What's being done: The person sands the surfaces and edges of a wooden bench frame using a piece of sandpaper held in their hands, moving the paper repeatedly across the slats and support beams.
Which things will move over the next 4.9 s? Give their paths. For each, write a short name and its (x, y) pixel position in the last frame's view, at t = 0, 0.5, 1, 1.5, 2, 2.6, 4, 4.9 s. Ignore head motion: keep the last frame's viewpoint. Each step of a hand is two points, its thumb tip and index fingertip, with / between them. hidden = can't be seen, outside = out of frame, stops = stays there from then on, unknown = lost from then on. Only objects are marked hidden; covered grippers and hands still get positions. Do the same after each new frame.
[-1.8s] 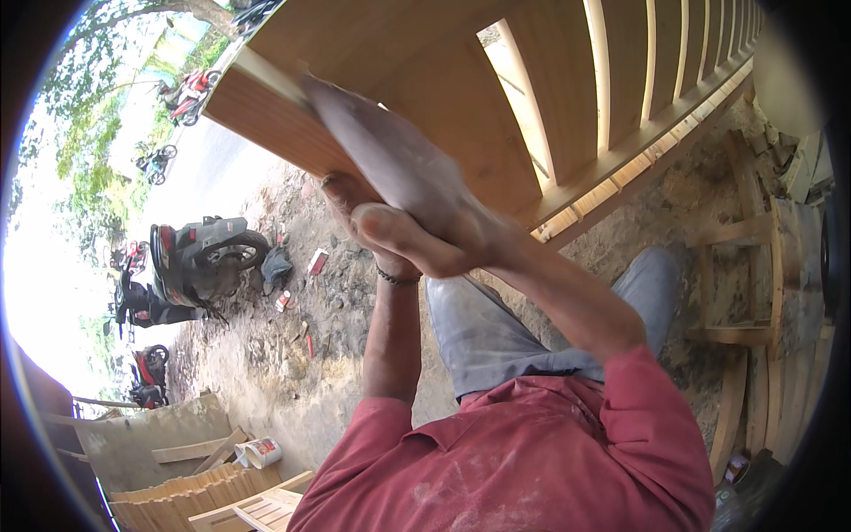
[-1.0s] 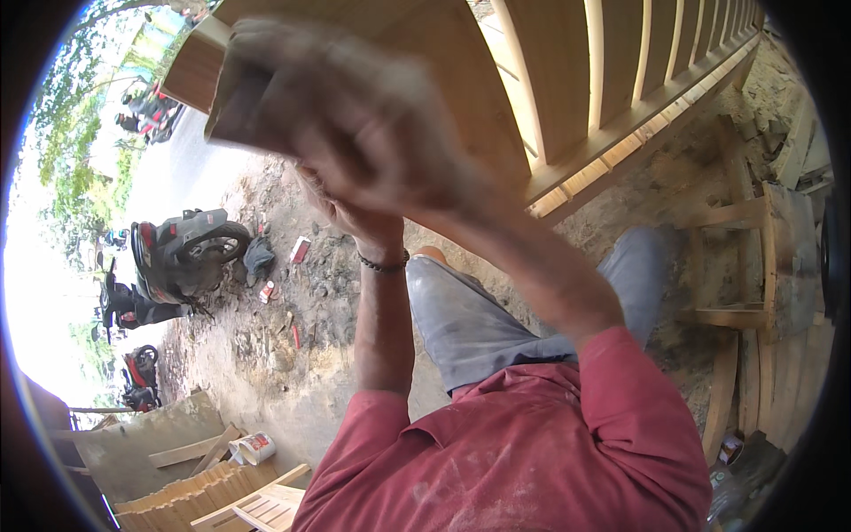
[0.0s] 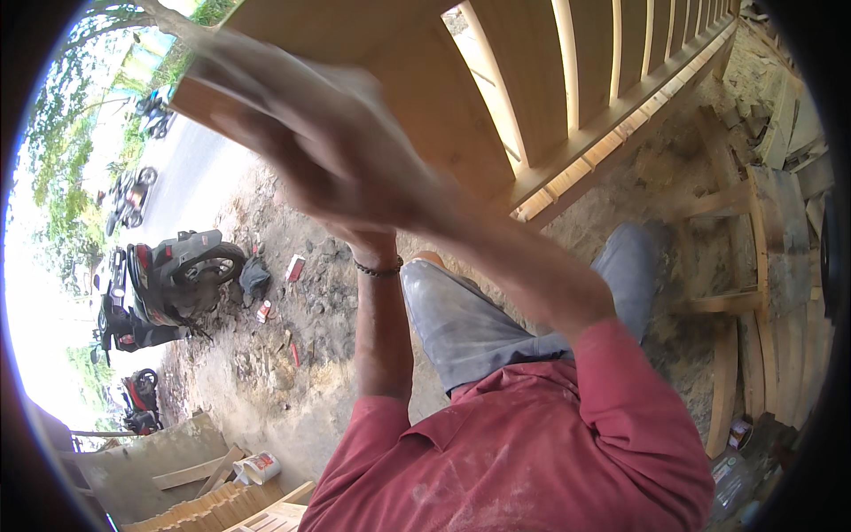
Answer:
folded sheet of sandpaper: (246, 73) (317, 118) (240, 61) (219, 98) (301, 129) (444, 195) (352, 122) (403, 145)
left hand: (339, 167)/(317, 151) (312, 193)/(335, 150) (339, 170)/(333, 143) (336, 170)/(316, 139) (324, 177)/(304, 147) (311, 171)/(287, 143) (331, 177)/(291, 149) (370, 152)/(319, 109)
right hand: (240, 126)/(221, 72) (312, 199)/(281, 152) (250, 104)/(218, 51) (264, 154)/(234, 79) (294, 209)/(280, 108) (387, 249)/(405, 167) (345, 142)/(337, 139) (359, 104)/(367, 105)

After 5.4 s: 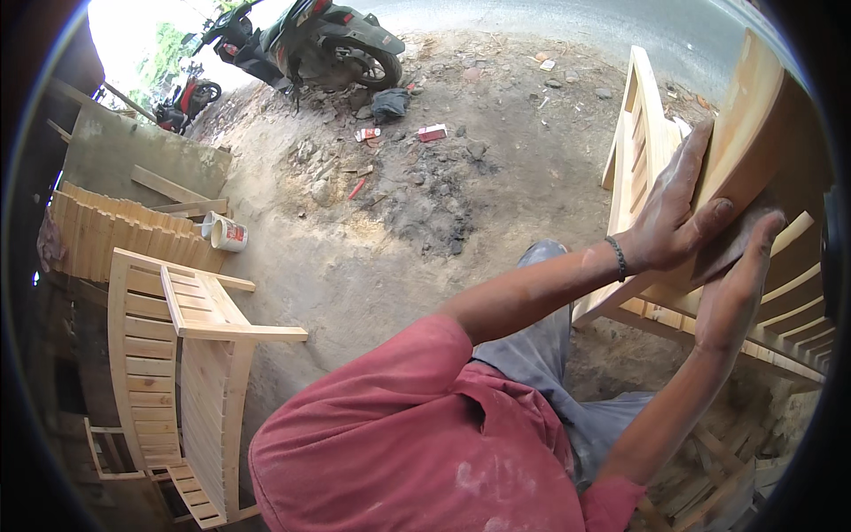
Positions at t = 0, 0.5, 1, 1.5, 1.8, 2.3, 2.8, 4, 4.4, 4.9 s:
folded sheet of sandpaper: (731, 242) (733, 243) (761, 197) (719, 183) (706, 222) (702, 146) (657, 274) (623, 319) (642, 395) (619, 366)
left hand: (727, 217)/(698, 117) (726, 221)/(697, 118) (699, 192)/(677, 122) (677, 176)/(663, 127) (664, 163)/(654, 125) (658, 145)/(653, 109) (669, 139)/(660, 92) (659, 145)/(644, 90) (662, 273)/(678, 243) (612, 270)/(625, 251)
right hand: (780, 209)/(751, 174) (775, 226)/(751, 183) (761, 209)/(718, 173) (700, 191)/(697, 141) (664, 226)/(708, 168) (679, 201)/(668, 174) (636, 254)/(663, 232) (624, 331)/(630, 300) (644, 404)/(639, 398) (621, 375)/(619, 371)

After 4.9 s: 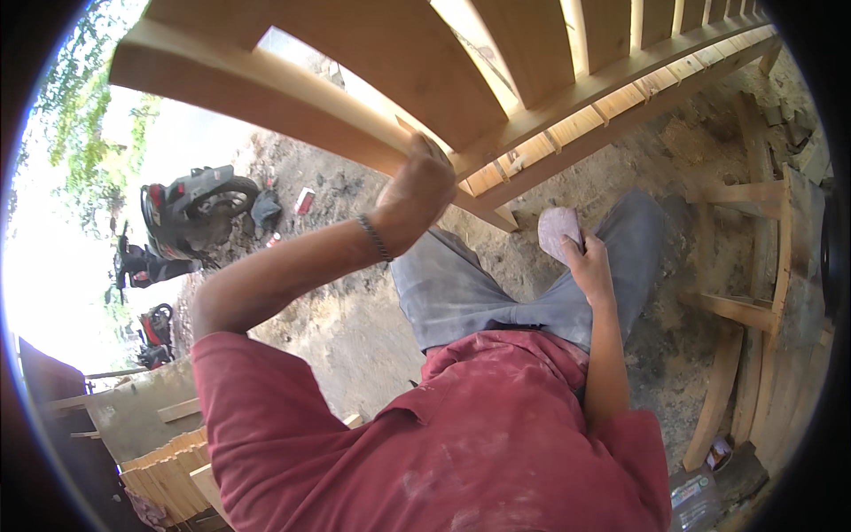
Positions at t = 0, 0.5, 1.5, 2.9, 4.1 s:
folded sheet of sandpaper: (558, 233) (567, 230) (558, 246) (568, 257) (482, 202)
left hand: (423, 188)/(415, 164) (324, 129)/(305, 86) (353, 157)/(352, 134) (509, 261)/(493, 240) (472, 204)/(465, 162)
right hand: (565, 239)/(565, 236) (573, 237)/(574, 235) (565, 245)/(570, 243) (580, 259)/(582, 250) (487, 246)/(508, 190)

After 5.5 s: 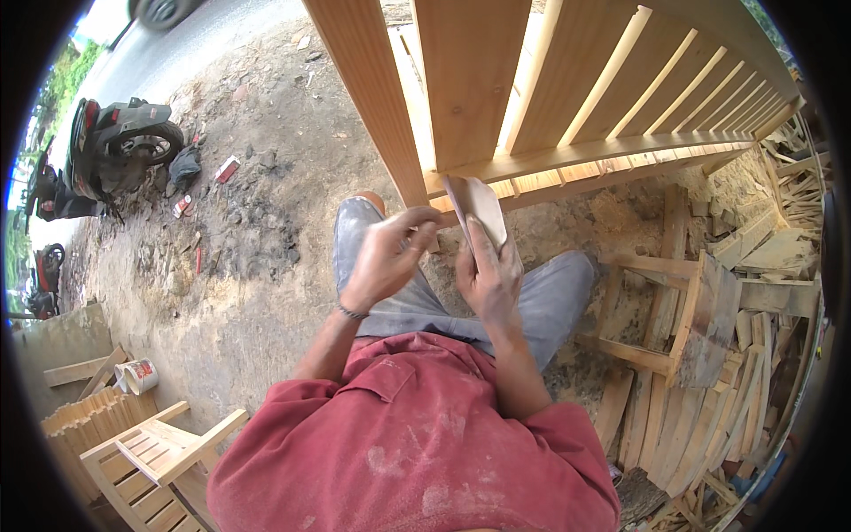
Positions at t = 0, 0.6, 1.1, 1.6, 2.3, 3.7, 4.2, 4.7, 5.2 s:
folded sheet of sandpaper: (476, 213) (432, 174) (432, 184) (426, 189) (431, 179) (427, 189) (432, 167) (434, 167) (438, 177)
left hand: (428, 223)/(435, 214) (393, 125)/(334, 90) (389, 132)/(325, 96) (399, 115)/(373, 86) (407, 112)/(393, 89) (409, 106)/(363, 68) (415, 110)/(360, 65) (424, 110)/(369, 62) (419, 114)/(362, 65)
right hand: (460, 245)/(466, 215) (447, 225)/(432, 173) (437, 224)/(434, 188) (432, 210)/(425, 172) (430, 202)/(424, 175) (435, 211)/(432, 199) (439, 213)/(437, 187) (433, 194)/(430, 168) (436, 197)/(433, 178)

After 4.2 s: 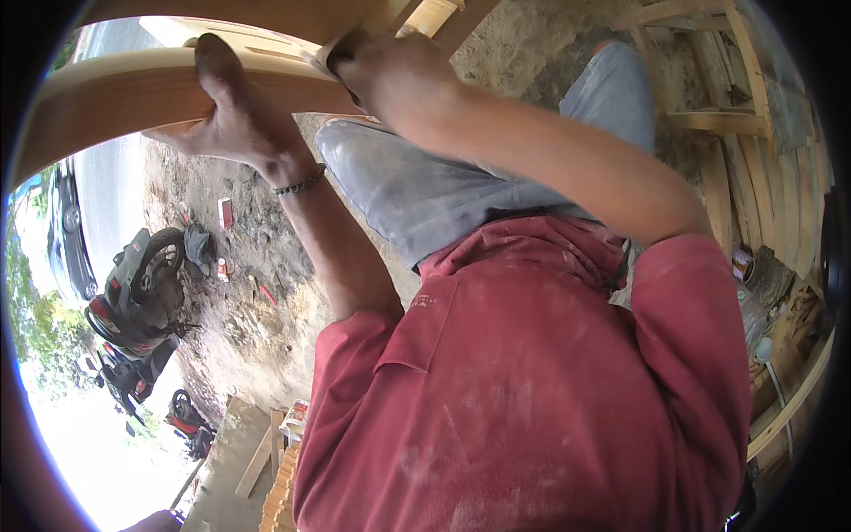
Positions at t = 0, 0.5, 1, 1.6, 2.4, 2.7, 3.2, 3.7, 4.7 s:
folded sheet of sandpaper: (339, 60) (338, 58) (352, 62) (342, 64) (346, 71) (347, 66) (336, 64) (338, 65) (530, 66)
left hand: (211, 47)/(146, 79) (218, 37)/(144, 71) (197, 51)/(144, 79) (182, 72)/(165, 73) (188, 83)/(170, 74) (184, 76)/(165, 78) (175, 80)/(162, 83) (183, 76)/(153, 87) (295, 91)/(190, 111)
right hand: (390, 93)/(364, 72) (362, 82)/(336, 63) (368, 83)/(349, 67) (370, 82)/(337, 61) (369, 82)/(331, 65) (374, 84)/(330, 65) (368, 85)/(346, 72) (379, 87)/(347, 58) (536, 100)/(518, 73)

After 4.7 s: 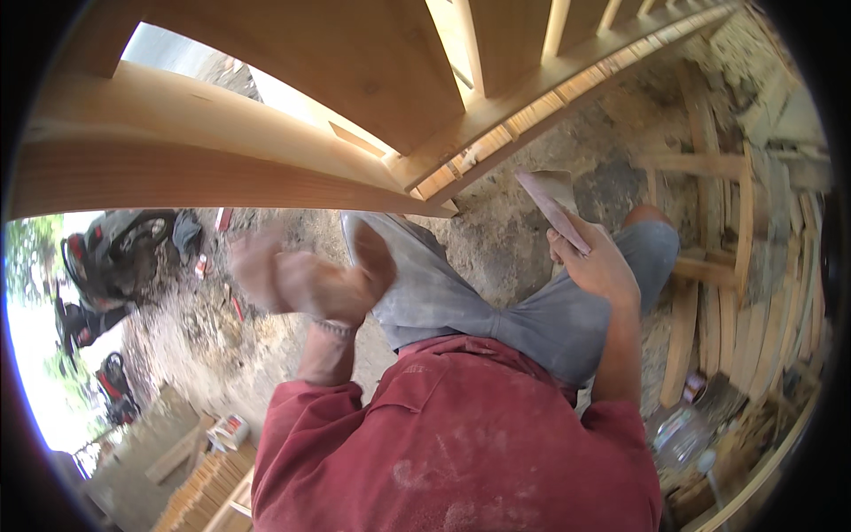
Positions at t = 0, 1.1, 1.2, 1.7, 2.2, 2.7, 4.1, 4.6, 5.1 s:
folded sheet of sandpaper: (552, 206) (545, 169) (541, 167) (404, 169) (405, 153) (384, 154) (382, 167) (381, 162) (373, 151)
left hand: (374, 210)/(283, 199) (435, 245)/(415, 193) (460, 260)/(436, 211) (289, 154)/(250, 126) (327, 146)/(244, 112) (313, 151)/(240, 116) (276, 184)/(250, 134) (271, 185)/(251, 135) (267, 173)/(254, 126)
right hand: (547, 239)/(539, 207) (556, 184)/(547, 178) (554, 185)/(542, 176) (432, 203)/(408, 162) (421, 186)/(392, 139) (407, 186)/(363, 122) (407, 214)/(376, 151) (412, 217)/(382, 147) (408, 211)/(391, 166)

